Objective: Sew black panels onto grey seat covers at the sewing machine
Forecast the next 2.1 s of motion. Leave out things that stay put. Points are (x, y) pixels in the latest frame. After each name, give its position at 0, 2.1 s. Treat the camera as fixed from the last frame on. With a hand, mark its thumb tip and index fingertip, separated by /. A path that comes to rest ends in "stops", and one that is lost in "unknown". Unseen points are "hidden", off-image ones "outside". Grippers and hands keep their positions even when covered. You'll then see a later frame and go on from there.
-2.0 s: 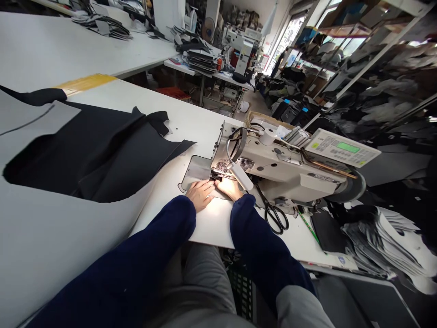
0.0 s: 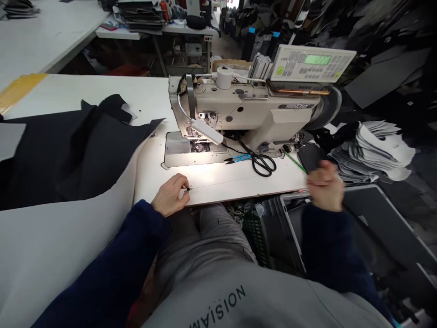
empty metal bobbin: (187, 189) (293, 165)
left hand: (184, 192)/(187, 189) (268, 188)/(278, 184)
right hand: (332, 170)/(316, 184) (329, 115)/(323, 118)

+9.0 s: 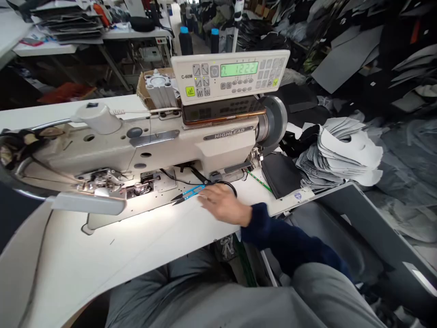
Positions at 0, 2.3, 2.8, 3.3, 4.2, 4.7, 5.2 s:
blue thread snips: (190, 193) (283, 176) stops
bobbin with black thread: hidden hidden hidden outside (120, 286) (100, 322) outside

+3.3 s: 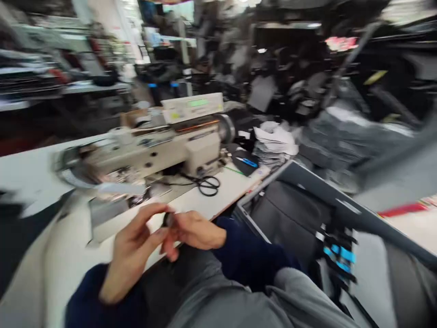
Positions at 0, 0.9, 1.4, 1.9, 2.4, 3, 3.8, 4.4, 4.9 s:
bobbin with black thread: (167, 220) (149, 247) (143, 263) (132, 274) (134, 281) (129, 281) (130, 279) (126, 272) (131, 271)
left hand: (163, 231)/(160, 212) (150, 253)/(148, 242) (139, 273)/(138, 260) (135, 283)/(134, 272) (133, 287)/(132, 276) (128, 287)/(129, 277) (130, 289)/(130, 281) (126, 280)/(125, 272) (131, 280)/(131, 271)
right hand: (177, 222)/(164, 241) (152, 261)/(151, 268) (143, 260)/(147, 266) (144, 280)/(148, 287) (142, 278)/(146, 285) (135, 279)/(140, 286) (137, 279)/(142, 286) (135, 282)/(142, 288) (137, 275)/(141, 282)

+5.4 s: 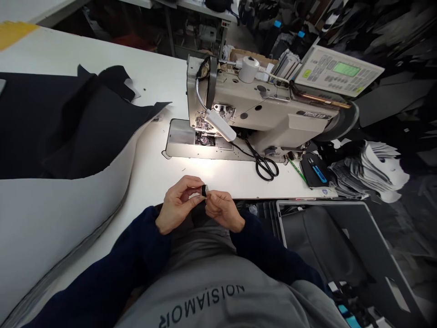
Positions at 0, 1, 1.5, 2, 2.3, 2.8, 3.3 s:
left hand: (204, 197)/(205, 187) (205, 145)/(205, 140) (203, 143)/(204, 144) (206, 145)/(206, 144) (195, 145)/(197, 146) (197, 143)/(199, 147) (187, 134)/(189, 132)
right hand: (212, 195)/(210, 205) (215, 146)/(210, 140) (215, 147)/(208, 138) (212, 158)/(207, 154) (210, 154)/(204, 147) (209, 147)/(204, 136) (221, 154)/(221, 147)

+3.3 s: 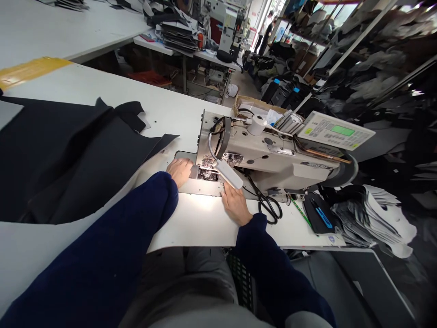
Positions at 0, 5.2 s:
left hand: (189, 169)/(191, 166) (326, 297)/(309, 286)
right hand: (222, 193)/(222, 184) outside/(312, 310)

